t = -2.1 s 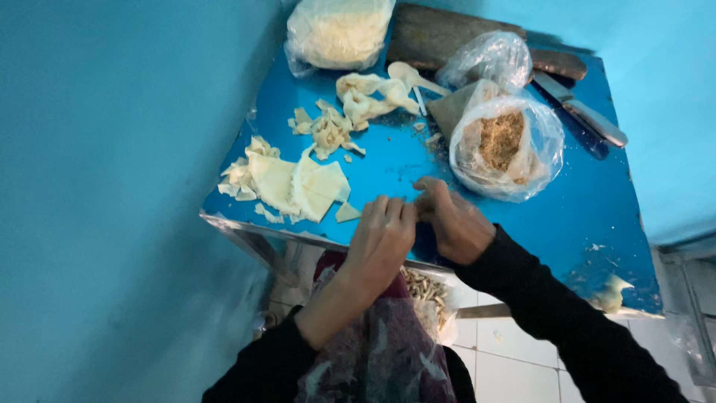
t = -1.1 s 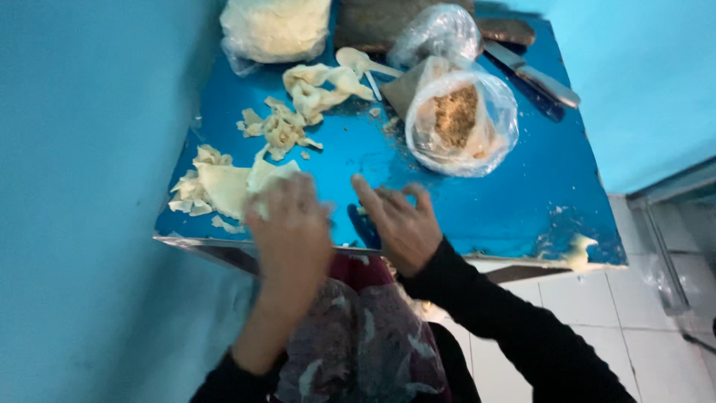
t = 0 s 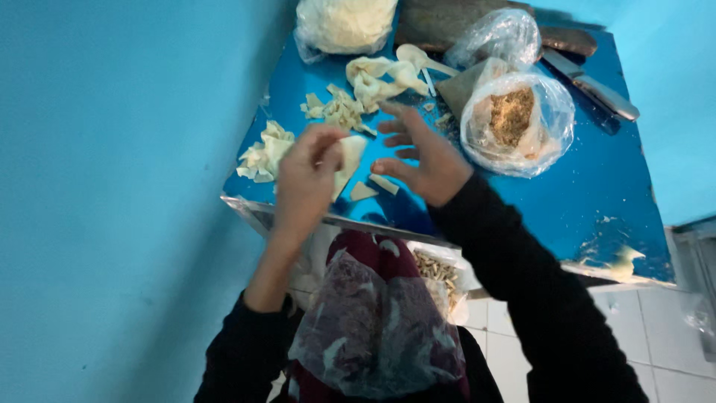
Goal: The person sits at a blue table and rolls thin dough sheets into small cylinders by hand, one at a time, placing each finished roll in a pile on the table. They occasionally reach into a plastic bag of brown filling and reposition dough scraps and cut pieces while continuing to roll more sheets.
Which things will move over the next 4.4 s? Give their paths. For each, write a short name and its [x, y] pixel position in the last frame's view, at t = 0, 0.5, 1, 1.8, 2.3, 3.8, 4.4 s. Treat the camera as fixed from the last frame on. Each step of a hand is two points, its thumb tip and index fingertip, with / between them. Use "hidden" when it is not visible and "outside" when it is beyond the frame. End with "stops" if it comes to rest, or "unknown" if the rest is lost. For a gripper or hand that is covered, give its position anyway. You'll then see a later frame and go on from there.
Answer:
thin dough wrapper: hidden [451, 240] [509, 230] [464, 227] [450, 193] [438, 198] [432, 197]
stack of wedge-shaped dough sheets: [347, 159] [331, 168] stops
left hand: [342, 143]/[347, 133] [400, 182]/[400, 172] [360, 208]/[364, 199] [438, 215]/[436, 208] [443, 201]/[448, 184] [424, 234]/[429, 209] [418, 229]/[421, 207]
right hand: [378, 177]/[383, 120] [474, 230]/[465, 208] [521, 223]/[513, 203] [458, 200]/[442, 170] [482, 199]/[472, 162] [564, 243]/[522, 209] [507, 169]/[483, 164]

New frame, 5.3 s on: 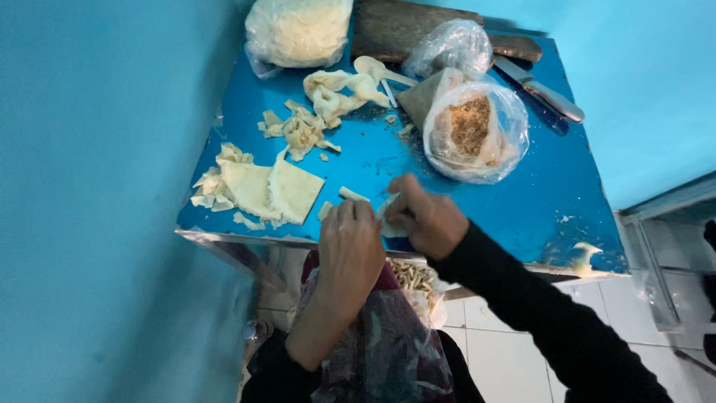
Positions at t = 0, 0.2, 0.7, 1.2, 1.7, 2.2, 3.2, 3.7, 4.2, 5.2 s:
thin dough wrapper: [390, 218] [393, 220] [406, 220] [403, 218] [395, 209] [392, 205] [397, 202] [389, 192] [439, 304] hidden
left hand: [379, 221]/[366, 215] [378, 218]/[370, 215] [384, 226]/[386, 210] [381, 246]/[393, 222] [383, 237]/[386, 227] [387, 230]/[389, 220] [393, 231]/[385, 213] [353, 201]/[366, 193] [421, 290]/[427, 264] [271, 187]/[283, 170]
right hand: [394, 217]/[394, 192] [419, 231]/[398, 197] [435, 221]/[427, 182] [429, 225]/[419, 178] [414, 235]/[406, 186] [408, 216]/[396, 178] [421, 220]/[408, 191] [401, 193]/[400, 155] [464, 285]/[431, 269] [301, 211]/[309, 147]

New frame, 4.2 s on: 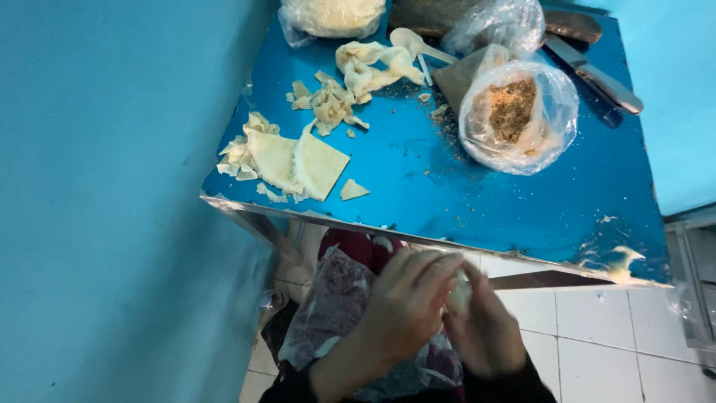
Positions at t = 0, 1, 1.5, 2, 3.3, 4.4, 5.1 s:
stack of wedge-shaped dough sheets: [320, 165] [314, 167] [454, 211] [462, 130] [574, 199] [409, 238] [414, 249]
left hand: [442, 278]/[452, 252] [296, 159]/[308, 141] [287, 136]/[302, 138] [292, 153]/[296, 146] [258, 203]/[262, 195] [394, 245]/[411, 228] [416, 252]/[422, 236]
right hand: [487, 278]/[453, 258] [324, 186]/[337, 119] [471, 210]/[454, 178] [484, 134]/[475, 103] [581, 184]/[588, 152] [433, 252]/[444, 218] [463, 259]/[480, 227]

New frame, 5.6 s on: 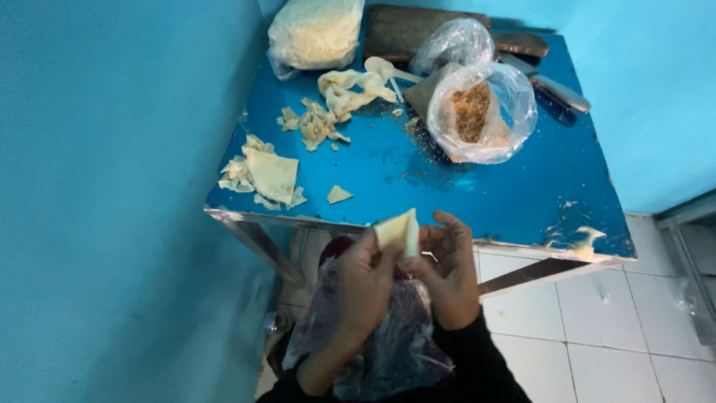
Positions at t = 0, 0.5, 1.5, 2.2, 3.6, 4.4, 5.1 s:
stack of wedge-shaped dough sheets: [393, 233] [311, 181] [301, 171] stops
thin dough wrapper: [412, 236] [504, 228] [434, 199] [437, 201] [406, 212] [403, 213] [415, 208]
left hand: [396, 242]/[400, 226] [312, 184]/[302, 188] [408, 224]/[410, 208] [405, 216]/[408, 194] [361, 235]/[365, 228] [241, 176]/[246, 164] [345, 213]/[350, 193]
right hand: [416, 260]/[440, 219] [506, 225]/[536, 205] [470, 221]/[467, 189] [607, 246]/[576, 224] [449, 236]/[432, 196] [445, 225]/[427, 186] [467, 104]/[477, 54]

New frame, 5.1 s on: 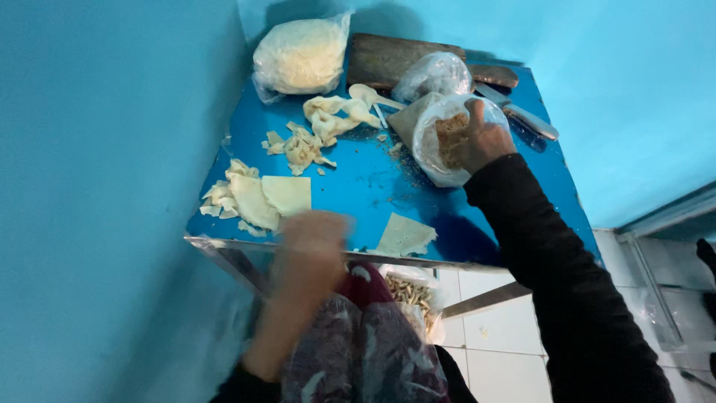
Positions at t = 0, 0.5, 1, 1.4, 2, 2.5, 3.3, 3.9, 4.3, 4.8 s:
thin dough wrapper: [405, 235] [405, 235] [401, 234] [409, 234] [403, 228] [400, 224] [402, 228] [408, 233] [400, 232] [417, 219]
left hand: [336, 240]/[341, 220] [382, 252]/[390, 244] [386, 243]/[376, 244] [396, 242]/[389, 233] [400, 257]/[405, 247] [392, 238]/[399, 232] [392, 227]/[396, 231] [397, 239]/[394, 238] [410, 257]/[391, 222] [285, 193]/[282, 179]
right hand: [451, 133]/[460, 88] [450, 139]/[470, 98] [426, 246]/[407, 218] [441, 232]/[432, 199] [434, 243]/[413, 210] [415, 243]/[403, 202] [413, 227]/[405, 185] [417, 233]/[411, 200] [430, 256]/[410, 224] [419, 222]/[417, 196]

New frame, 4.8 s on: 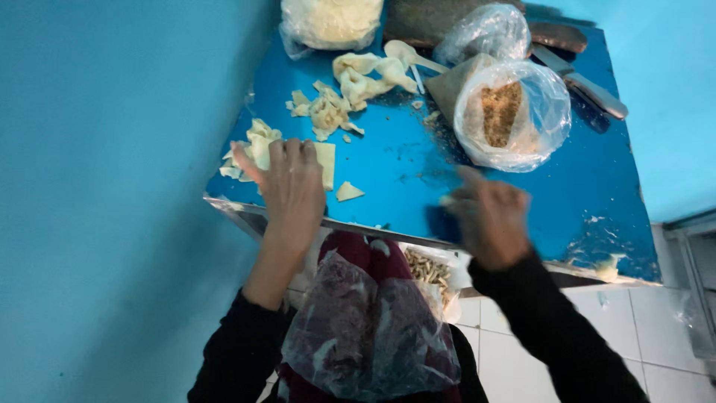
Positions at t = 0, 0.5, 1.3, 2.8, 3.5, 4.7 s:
stack of wedge-shaped dough sheets: [323, 163] [308, 168] [374, 176] [285, 168] stops
thin dough wrapper: [449, 201] [523, 190] stops
left hand: [306, 161]/[304, 146] [280, 159]/[283, 143] [368, 197]/[374, 178] [413, 244]/[426, 229] [415, 242]/[427, 230] [417, 228]/[407, 224]
right hand: [451, 204]/[452, 176] [351, 197]/[350, 155] [384, 197]/[403, 159] [468, 217]/[433, 193] [537, 179]/[506, 172] [465, 227]/[443, 196]

